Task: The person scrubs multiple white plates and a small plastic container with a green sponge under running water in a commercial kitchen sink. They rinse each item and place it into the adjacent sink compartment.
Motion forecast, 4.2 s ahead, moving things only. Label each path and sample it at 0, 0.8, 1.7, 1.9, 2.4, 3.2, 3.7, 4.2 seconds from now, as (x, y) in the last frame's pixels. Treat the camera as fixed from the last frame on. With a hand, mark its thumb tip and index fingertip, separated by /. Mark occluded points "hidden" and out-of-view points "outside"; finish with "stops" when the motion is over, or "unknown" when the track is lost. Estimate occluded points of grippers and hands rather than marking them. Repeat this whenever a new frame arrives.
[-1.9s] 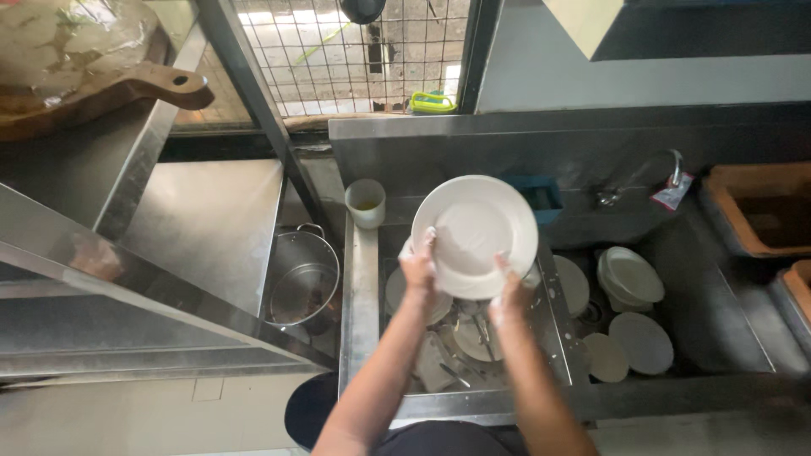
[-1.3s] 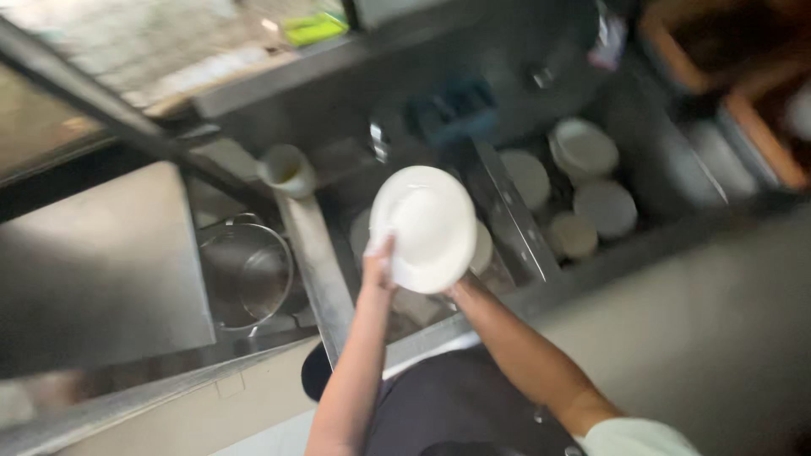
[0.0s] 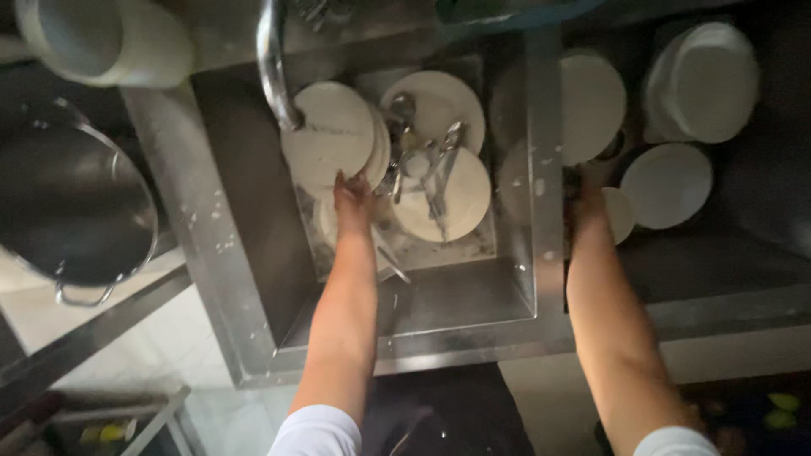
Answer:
white round plate: (328, 137) (387, 112) (413, 220) (381, 204) (409, 218) (341, 244) (370, 214) (381, 212)
soapy green sponge: hidden hidden (390, 220) (393, 272) (385, 279) (373, 294) (417, 273) (326, 301)
left hand: (340, 166)/(354, 156) (361, 109)/(355, 104) (336, 229)/(369, 201) (300, 219)/(348, 194) (322, 231)/(370, 209) (257, 269)/(299, 239) (299, 239)/(323, 216) (295, 233)/(324, 213)
right hand: (590, 153)/(584, 153) outside (365, 238)/(377, 203) (383, 286)/(389, 247) (354, 291)/(373, 257) (354, 306)/(350, 272) (391, 274)/(378, 235) (315, 329)/(301, 294)

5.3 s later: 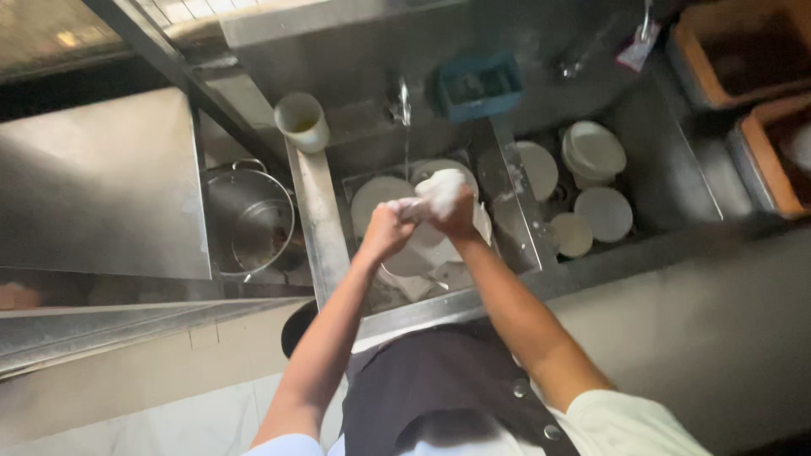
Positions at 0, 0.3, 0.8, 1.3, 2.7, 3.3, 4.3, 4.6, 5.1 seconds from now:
white round plate: (421, 234) (416, 236) (420, 226) (401, 202) (415, 186) (444, 212) (423, 232) (445, 235) (549, 187)
soapy green sponge: (442, 190) (436, 188) (444, 184) (444, 196) (490, 193) hidden (419, 229) (508, 233) (565, 238)
left hand: (418, 219)/(421, 205) (415, 224)/(421, 212) (405, 223)/(404, 209) (367, 203)/(369, 204) (376, 181)/(375, 177) (404, 201)/(403, 193) (383, 229)/(391, 238) (402, 224)/(404, 230) (363, 163)/(373, 168)
right hand: (447, 183)/(448, 180) (450, 179)/(451, 178) (436, 173)/(436, 178) (420, 207)/(427, 198) (463, 190)/(462, 177) (436, 196)/(433, 184) (411, 240)/(416, 215) (483, 238)/(496, 230) (568, 215)/(573, 218)

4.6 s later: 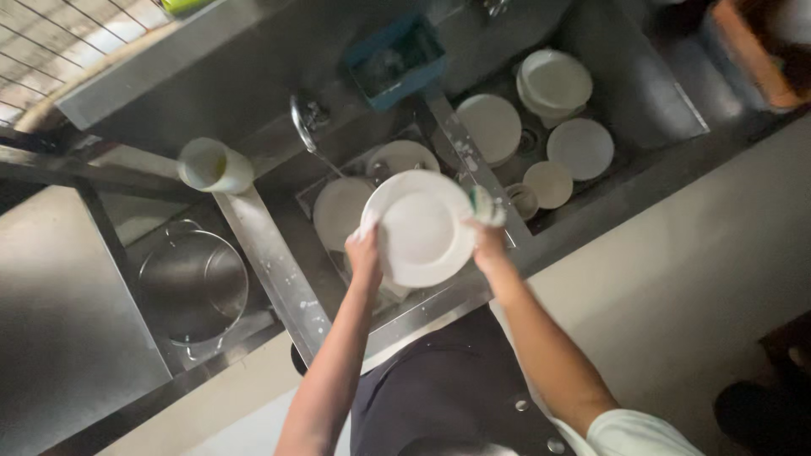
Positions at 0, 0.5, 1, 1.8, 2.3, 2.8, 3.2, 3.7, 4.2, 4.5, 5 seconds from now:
white round plate: (419, 228) (522, 149) (487, 148) (492, 138) stops
white round plate: (343, 212) (343, 212) (331, 228) (352, 217) (391, 206) (376, 210) (366, 209) (378, 224) (381, 236) (377, 246) (348, 220)
soapy green sponge: (485, 208) (548, 192) (524, 191) (478, 191) (384, 211) (379, 249) (355, 236) (370, 188) (428, 154) (393, 175) (408, 199)
left hand: (374, 224)/(378, 229) (318, 167)/(330, 169) (345, 251)/(352, 252) (343, 234)/(344, 236) (354, 215)/(375, 206) (335, 221)/(360, 205) (324, 218)/(349, 203) (362, 233)/(361, 208) (359, 241)/(350, 219) (359, 235)/(357, 217) (318, 232)/(319, 228)
right hand: (460, 221)/(472, 206) (546, 168)/(553, 167) (492, 174)/(494, 178) (472, 192)/(470, 180) (369, 226)/(368, 209) (364, 234)/(361, 210) (351, 255)/(344, 230) (366, 180)/(360, 159) (407, 153)/(414, 141) (382, 171)/(386, 157) (390, 206)/(384, 188)

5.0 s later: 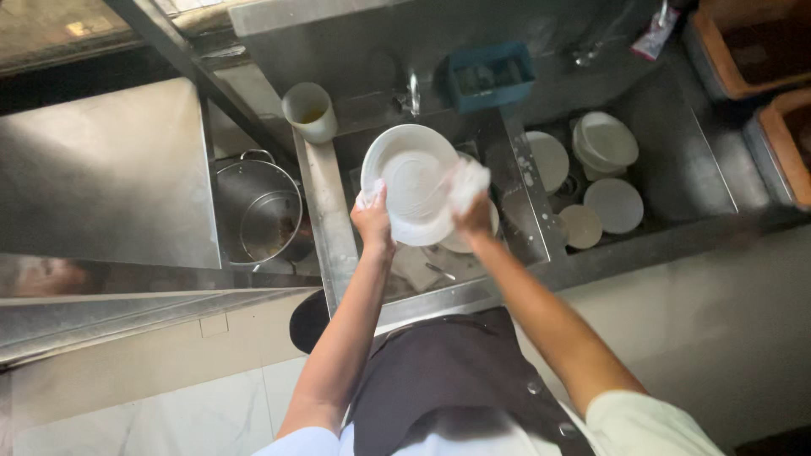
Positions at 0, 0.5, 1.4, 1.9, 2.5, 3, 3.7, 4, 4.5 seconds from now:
white round plate: (412, 184) (409, 189) (435, 155) (459, 185) (519, 217) (535, 200) (531, 172) stops
white round plate: (379, 199) (379, 199) (379, 199) (379, 199) (379, 199) (369, 211) (362, 221) (396, 215) (395, 181)
soapy green sponge: (466, 182) (482, 185) (512, 188) (545, 189) hidden hidden (487, 193) (383, 183) (453, 99)
left hand: (384, 186)/(384, 184) (370, 192)/(371, 188) (399, 178)/(394, 164) (416, 180)/(412, 171) (439, 231)/(444, 232) (375, 241)/(379, 241) (365, 234)/(365, 233) (382, 220)/(378, 219) (384, 191)/(384, 190)
right hand: (448, 185)/(448, 167) (467, 189)/(474, 170) (482, 181)/(478, 168) (523, 182)/(498, 164) (550, 227)/(546, 223) (540, 211)/(544, 218) (471, 202)/(479, 190) (385, 191)/(380, 176) (446, 107)/(449, 95)

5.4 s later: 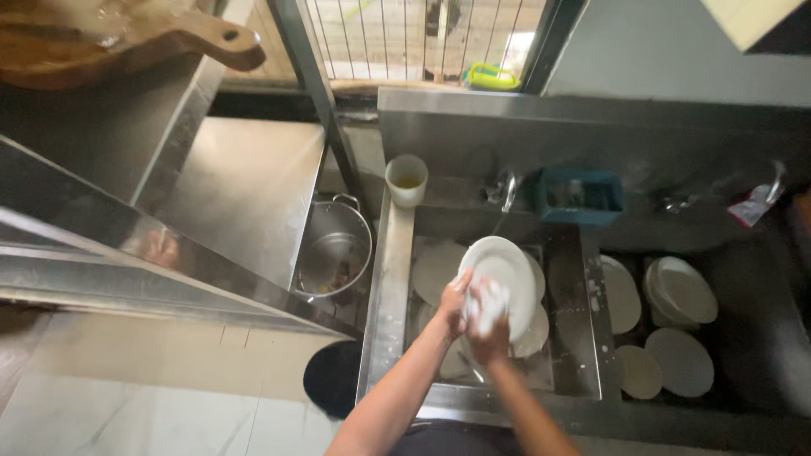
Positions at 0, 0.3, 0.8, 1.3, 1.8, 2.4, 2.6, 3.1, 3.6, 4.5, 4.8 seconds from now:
white round plate: (497, 289) (513, 322) (508, 332) (508, 326) (517, 322) (496, 325) (504, 307) (500, 295) (521, 306) (510, 276) (515, 321)
soapy green sponge: (487, 303) (537, 267) (551, 290) (546, 282) (563, 281) (525, 276) (547, 295) (545, 289) (534, 274) (552, 264) (559, 260)
left hand: (468, 268)/(481, 269) (501, 297)/(503, 277) (506, 311)/(512, 298) (508, 313)/(520, 297) (506, 299)/(511, 282) (503, 313)/(505, 302) (487, 285)/(488, 277) (470, 284)/(491, 284) (487, 278)/(501, 271) (474, 267)/(469, 261) (489, 288)/(483, 285)
right hand: (469, 309)/(472, 288) (507, 277)/(517, 255) (541, 281)/(549, 272) (541, 277)/(546, 271) (554, 264)/(547, 268) (512, 279)/(525, 273) (549, 261)/(541, 270) (527, 280)/(533, 271) (517, 271)/(526, 254) (563, 285)/(550, 266) (574, 279)/(547, 257)

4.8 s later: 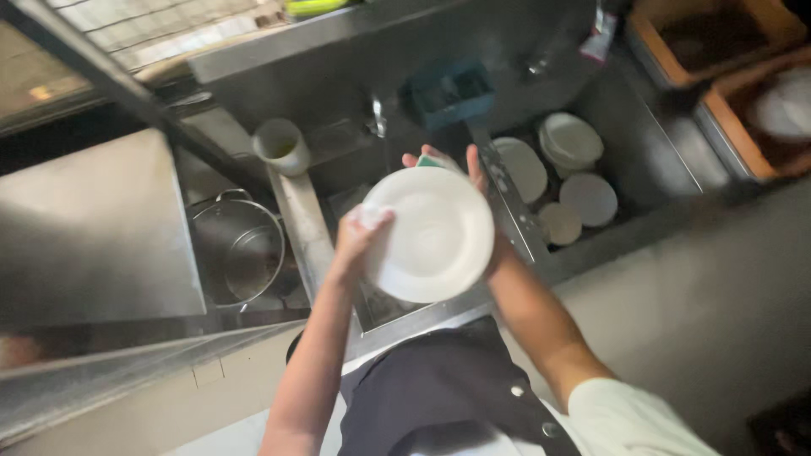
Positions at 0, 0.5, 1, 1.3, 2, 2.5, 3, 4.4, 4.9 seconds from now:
white round plate: (426, 234) (395, 177) (402, 178) (403, 219) (526, 191) (495, 180) (510, 167) stops
white round plate: (367, 219) (367, 219) (367, 219) (367, 219) (367, 219) (354, 222) (381, 220) (395, 247) (408, 234)
soapy green sponge: (433, 162) (469, 193) (480, 179) (502, 203) (529, 230) (497, 225) (520, 213) (400, 192) (424, 174)
left hand: (390, 215)/(386, 215) (351, 190)/(346, 178) (364, 182)/(358, 175) (372, 218)/(372, 218) (388, 250)/(395, 253) (352, 250)/(360, 248) (366, 244)/(367, 245) (392, 223)/(395, 207) (395, 222)/(393, 213)
right hand: (451, 173)/(424, 164) (446, 194)/(447, 183) (454, 173)/(445, 159) (428, 225)/(413, 218) (532, 210)/(539, 210) (501, 212)/(497, 219) (508, 217)/(516, 205) (397, 194)/(396, 186) (415, 179)/(420, 163)

